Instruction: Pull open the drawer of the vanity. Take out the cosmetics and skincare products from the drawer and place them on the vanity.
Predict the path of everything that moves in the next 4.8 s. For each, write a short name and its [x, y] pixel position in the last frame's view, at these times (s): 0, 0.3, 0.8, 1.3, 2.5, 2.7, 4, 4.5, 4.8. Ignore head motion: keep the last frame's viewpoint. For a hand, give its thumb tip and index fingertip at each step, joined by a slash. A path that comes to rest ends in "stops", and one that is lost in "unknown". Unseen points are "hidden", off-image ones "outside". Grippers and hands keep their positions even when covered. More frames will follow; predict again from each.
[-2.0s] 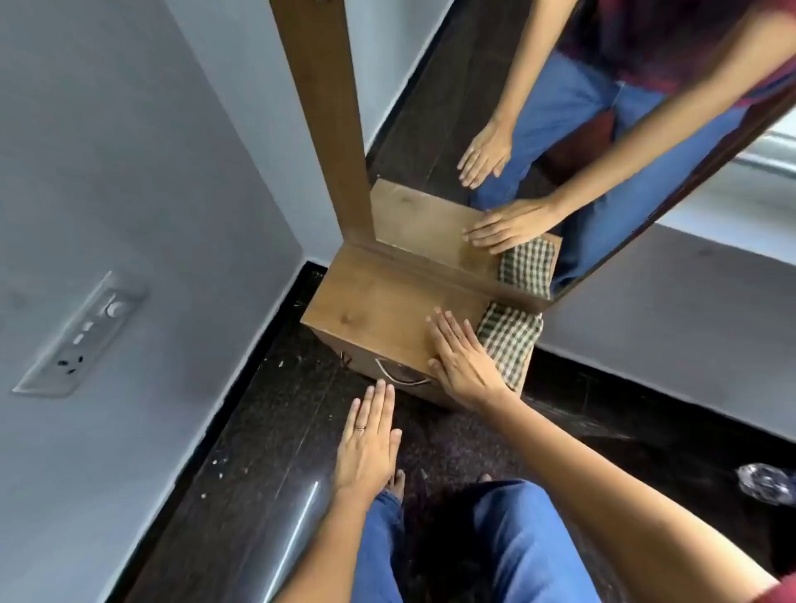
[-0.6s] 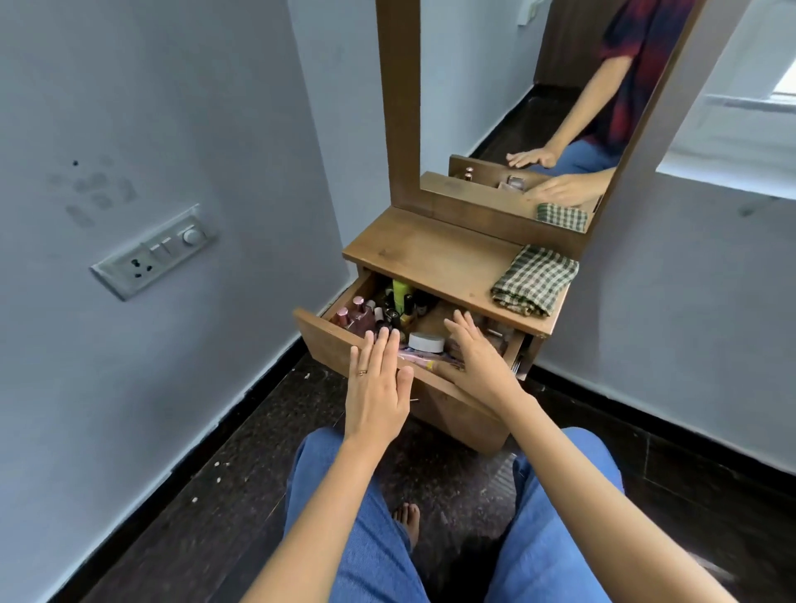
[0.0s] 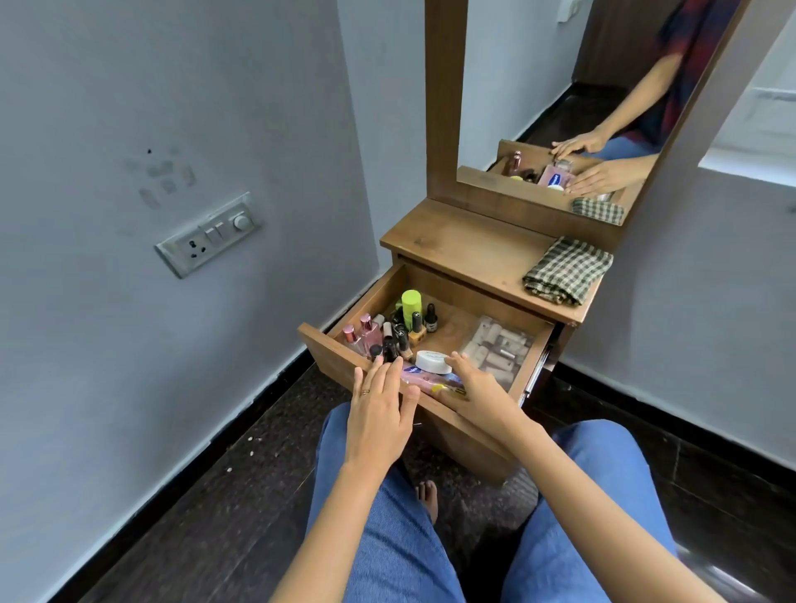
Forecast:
clear perfume bottle with pink cap: [353, 341] [353, 341] [353, 341] [350, 336] [426, 206] [429, 198] [435, 169] stops
pink perfume bottle: [371, 331] [371, 331] [371, 331] [365, 330] [444, 218] [444, 209] [450, 191] stops
left hand: [411, 382]/[400, 359] [410, 389]/[398, 362] [349, 340]/[339, 326] [346, 336]/[340, 337] [424, 206]/[424, 197] [426, 203]/[426, 190] [397, 221]/[397, 215] [392, 317]/[402, 281] [401, 319]/[417, 291]
right hand: [435, 390]/[443, 354] [432, 394]/[436, 357] [394, 327]/[381, 307] [377, 330]/[365, 321] [447, 227]/[450, 210] [443, 222]/[449, 204] [447, 230]/[452, 221] [440, 323]/[432, 298] [434, 329]/[430, 312]

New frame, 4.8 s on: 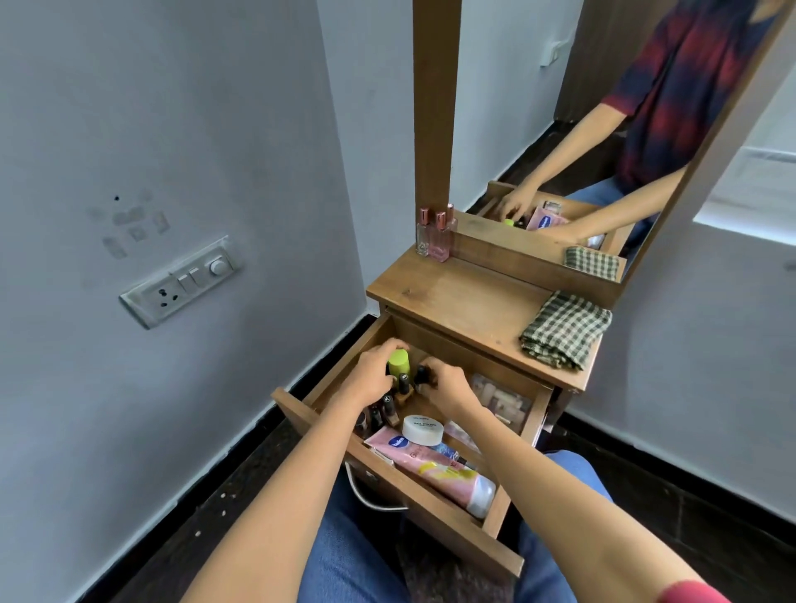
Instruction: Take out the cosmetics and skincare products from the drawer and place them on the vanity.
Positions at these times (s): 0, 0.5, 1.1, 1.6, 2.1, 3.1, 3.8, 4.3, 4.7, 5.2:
lime green bottle: [398, 366] [388, 307] [417, 261] [415, 244] stops
black nail polish bottle: [423, 377] [439, 323] [454, 275] [454, 250] stops
brown nail polish with black cap: [389, 409] [389, 409] [389, 409] [389, 409] [389, 409] hidden [386, 408] [380, 359] [407, 282] [419, 268]
gold nail polish with black cap: [404, 389] [404, 389] [404, 389] [404, 389] [404, 389] hidden [414, 395] [428, 364] [450, 289] [444, 274]
left hand: [389, 378]/[406, 348] [386, 308]/[383, 278] [415, 265]/[413, 233] [408, 259]/[404, 233] [410, 256]/[410, 236] [400, 401]/[390, 387] [390, 422]/[393, 405] [394, 365]/[381, 363] [421, 288]/[408, 282] [427, 272]/[416, 279]
right hand: [424, 388]/[420, 368] [433, 332]/[441, 322] [453, 285]/[452, 272] [451, 263]/[459, 254] [455, 259]/[460, 258] [425, 396]/[403, 369] [422, 402]/[422, 381] [433, 372]/[437, 368] [455, 296]/[457, 294] [444, 283]/[451, 281]

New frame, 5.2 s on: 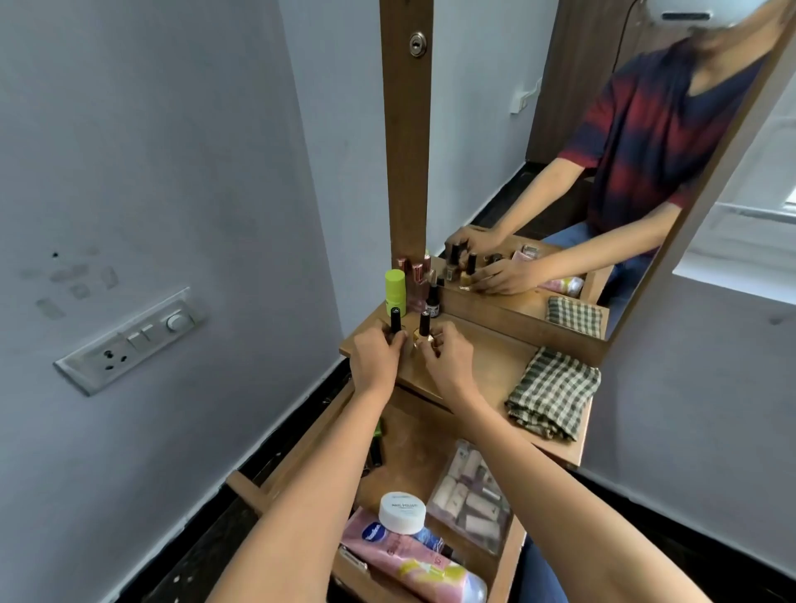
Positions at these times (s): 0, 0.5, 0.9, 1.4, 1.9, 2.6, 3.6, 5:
brown nail polish with black cap: [396, 326] [402, 316] [404, 306] stops
gold nail polish with black cap: [423, 331] [419, 320] [415, 312] stops
glitter nail polish with black cap: [358, 461] [358, 461] [358, 461] [358, 461] [358, 461] [353, 460] [369, 348] [385, 310]
green nail polish with black cap: [377, 434] [377, 434] [377, 434] [377, 434] [377, 434] [372, 432] [422, 340] [429, 312]
left hand: [404, 330]/[393, 337] [400, 330]/[397, 321] [400, 321]/[392, 309] [397, 315]/[394, 309] [370, 349]/[366, 345] [340, 457]/[367, 441] [371, 349]/[365, 342] [379, 321]/[382, 308]
right hand: [423, 340]/[430, 337] [413, 336]/[426, 314] [412, 327]/[425, 312] [413, 323]/[427, 316] [411, 356]/[412, 350] [390, 468]/[370, 451] [419, 330]/[431, 335] [422, 328]/[434, 307]

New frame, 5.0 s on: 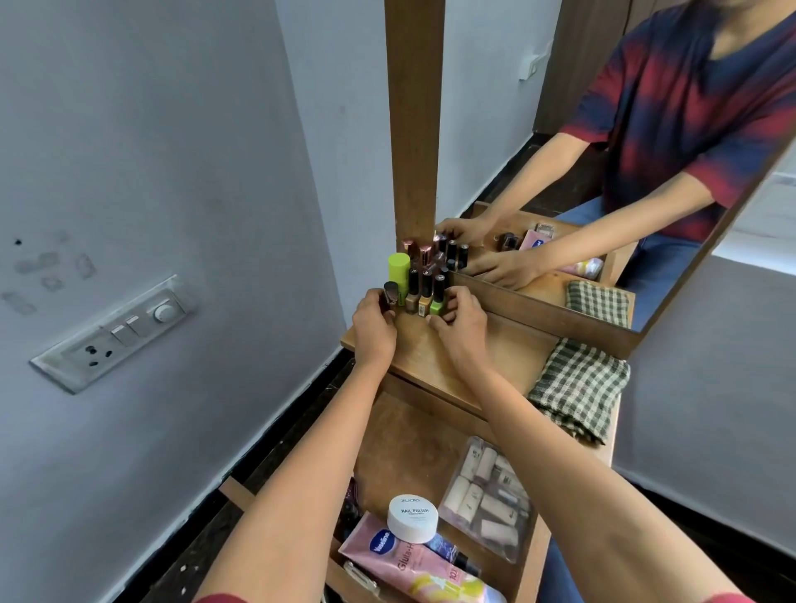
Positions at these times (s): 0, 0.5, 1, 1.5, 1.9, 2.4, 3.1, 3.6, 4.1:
shimmery nail polish with wide black cap: [330, 521] [330, 521] [330, 521] [328, 496] [326, 478] [379, 351] [398, 314] [402, 306] [403, 307]
dark red nail polish with black cap: [348, 517] [348, 517] [348, 517] [354, 506] [359, 492] [430, 348] [423, 318] [420, 311] [419, 312]
left hand: [384, 310]/[386, 296] [382, 309]/[383, 296] [354, 376]/[356, 368] [336, 518]/[334, 494] [334, 479]/[338, 468] [377, 344]/[376, 326] [390, 326]/[388, 298] [394, 316]/[388, 298] [392, 323]/[383, 306]
right hand: [430, 317]/[444, 294] [433, 324]/[450, 300] [413, 402]/[412, 388] [359, 519]/[349, 498] [370, 483]/[366, 473] [432, 338]/[435, 339] [427, 328]/[429, 315] [421, 322]/[426, 319] [425, 326]/[427, 327]

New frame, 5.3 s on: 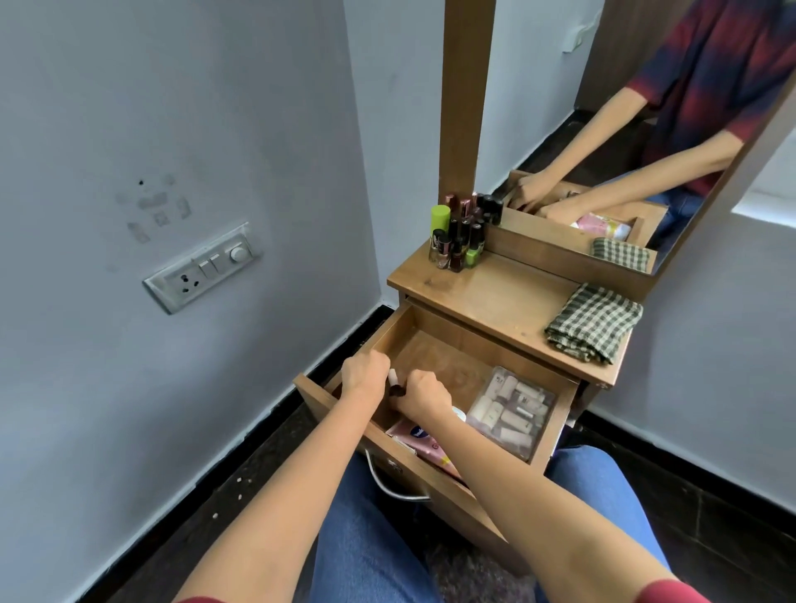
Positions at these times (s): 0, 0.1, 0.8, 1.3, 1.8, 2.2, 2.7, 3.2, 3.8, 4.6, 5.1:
dark nail polish with white cap: [394, 383] [396, 382] [454, 279] [471, 268] [465, 259] stops
silver nail polish bottle: hidden hidden [404, 296] [434, 269] [426, 262] [424, 253] stops
round white jar: [456, 415] [456, 415] [456, 415] [456, 415] [456, 415] [456, 415] [456, 415] [456, 415] [445, 417] [495, 381] [496, 379]
left hand: [373, 375]/[373, 374] [372, 373]/[374, 373] [418, 303]/[410, 297] [439, 275]/[432, 268] [427, 269]/[424, 261] [424, 263]/[422, 251] [425, 264]/[419, 248] [411, 331]/[407, 320] [425, 417]/[425, 401] [467, 434]/[456, 413] [468, 442]/[456, 430]
right hand: [396, 397]/[405, 394] [397, 392]/[407, 392] [453, 299]/[451, 292] [473, 284]/[473, 269] [468, 275]/[472, 266] [467, 273]/[474, 263] [468, 274]/[477, 261] [444, 348]/[442, 337] [459, 439]/[440, 401] [496, 408]/[506, 377] [496, 405]/[508, 376]

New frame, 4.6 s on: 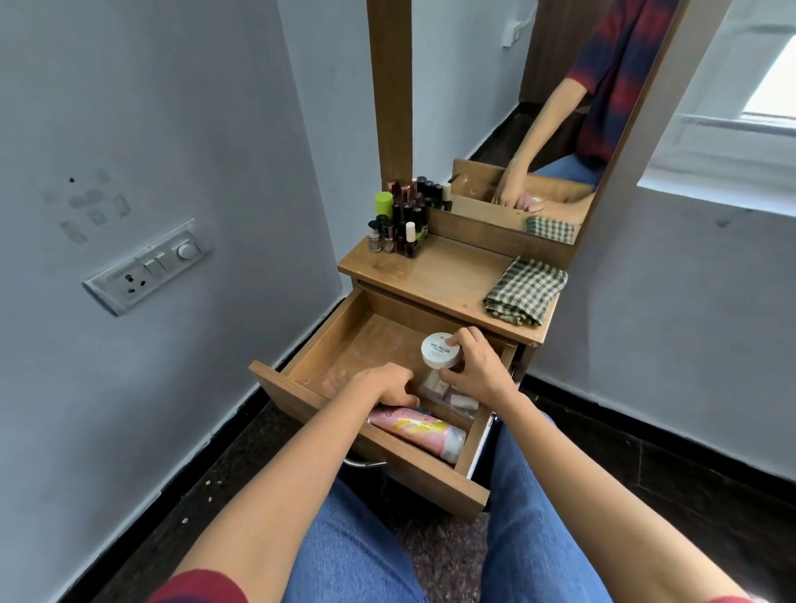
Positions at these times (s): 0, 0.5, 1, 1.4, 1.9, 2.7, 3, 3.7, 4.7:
round white jar: [440, 351] [441, 349] [420, 319] [376, 268] [365, 256] stops
small blue spray bottle: hidden [418, 408] [353, 314] [334, 282] [345, 270] [390, 241] stops
pink Vaseline lotion tube: [414, 428] [414, 428] [414, 428] [414, 428] [414, 428] [414, 428] [414, 428] [406, 405] [423, 372]
left hand: [419, 402]/[410, 386] [420, 410]/[409, 400] [339, 319]/[342, 318] [327, 298]/[328, 293] [341, 287]/[342, 280] [370, 281]/[367, 260] [368, 281]/[367, 259] [356, 375]/[358, 370] [366, 414]/[369, 411]
right hand: [445, 376]/[452, 348] [444, 374]/[453, 346] [421, 345]/[433, 319] [378, 282]/[388, 263] [369, 266]/[373, 251] [391, 257]/[397, 247] [390, 256]/[396, 247] [384, 400]/[383, 366] [415, 403]/[413, 401]

